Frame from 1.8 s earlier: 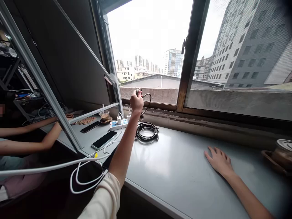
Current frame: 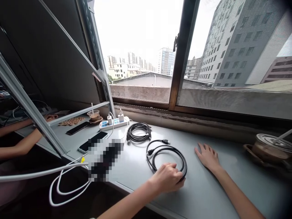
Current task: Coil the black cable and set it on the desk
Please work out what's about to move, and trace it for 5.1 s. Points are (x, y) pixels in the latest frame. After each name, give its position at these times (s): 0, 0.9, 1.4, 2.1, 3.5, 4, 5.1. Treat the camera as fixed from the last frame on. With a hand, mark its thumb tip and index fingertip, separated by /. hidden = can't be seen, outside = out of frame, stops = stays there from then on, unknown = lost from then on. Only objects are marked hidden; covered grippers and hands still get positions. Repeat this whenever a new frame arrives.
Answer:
black cable with HDMI plugs: (167, 160) (169, 158) (169, 159) (163, 146) (199, 115) (199, 109) (192, 108)
left hand: (183, 180)/(175, 182) (184, 178)/(178, 181) (183, 178)/(182, 171) (175, 150)/(170, 157) (149, 88)/(156, 97) (135, 87)/(142, 105) (207, 128)/(194, 134)
right hand: (197, 148)/(199, 144) (196, 147)/(199, 142) (196, 148)/(198, 143) (196, 147)/(197, 143) (279, 95)/(255, 98) (269, 99)/(266, 90) (196, 106)/(192, 100)

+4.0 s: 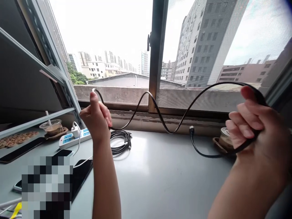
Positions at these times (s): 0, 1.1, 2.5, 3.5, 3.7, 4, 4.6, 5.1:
black cable with HDMI plugs: (176, 119) (169, 114) (177, 121) (181, 119) (180, 120) (163, 122) (162, 115) (170, 116)
left hand: (96, 93)/(108, 116) (186, 137)/(173, 146) (162, 115)/(162, 122) (167, 119)/(170, 130) (172, 126)/(175, 145) (179, 130)/(183, 142) (151, 104)/(152, 110) (164, 109)/(159, 114)
right hand: (238, 105)/(234, 95) (172, 113)/(168, 105) (187, 103)/(182, 101) (189, 103)/(187, 100) (184, 106)/(182, 105) (180, 114)/(177, 107) (173, 107)/(183, 93) (184, 105)/(187, 93)

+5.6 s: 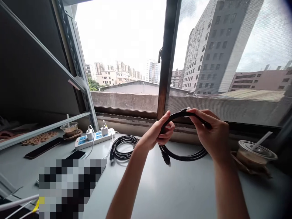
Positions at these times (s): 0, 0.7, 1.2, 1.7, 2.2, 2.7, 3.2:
black cable with HDMI plugs: (185, 135) (185, 139) (193, 136) (186, 140) (185, 135) (166, 143) (169, 153)
left hand: (170, 112)/(169, 130) (176, 118)/(180, 127) (186, 118)/(177, 124) (177, 116)/(170, 122) (174, 119)/(169, 122) (158, 136)/(156, 132) (168, 129)/(168, 133)
right hand: (192, 116)/(188, 112) (191, 120)/(190, 114) (192, 117)/(191, 108) (187, 117)/(180, 117) (185, 116)/(186, 112) (172, 135)/(173, 138) (178, 142)/(179, 143)

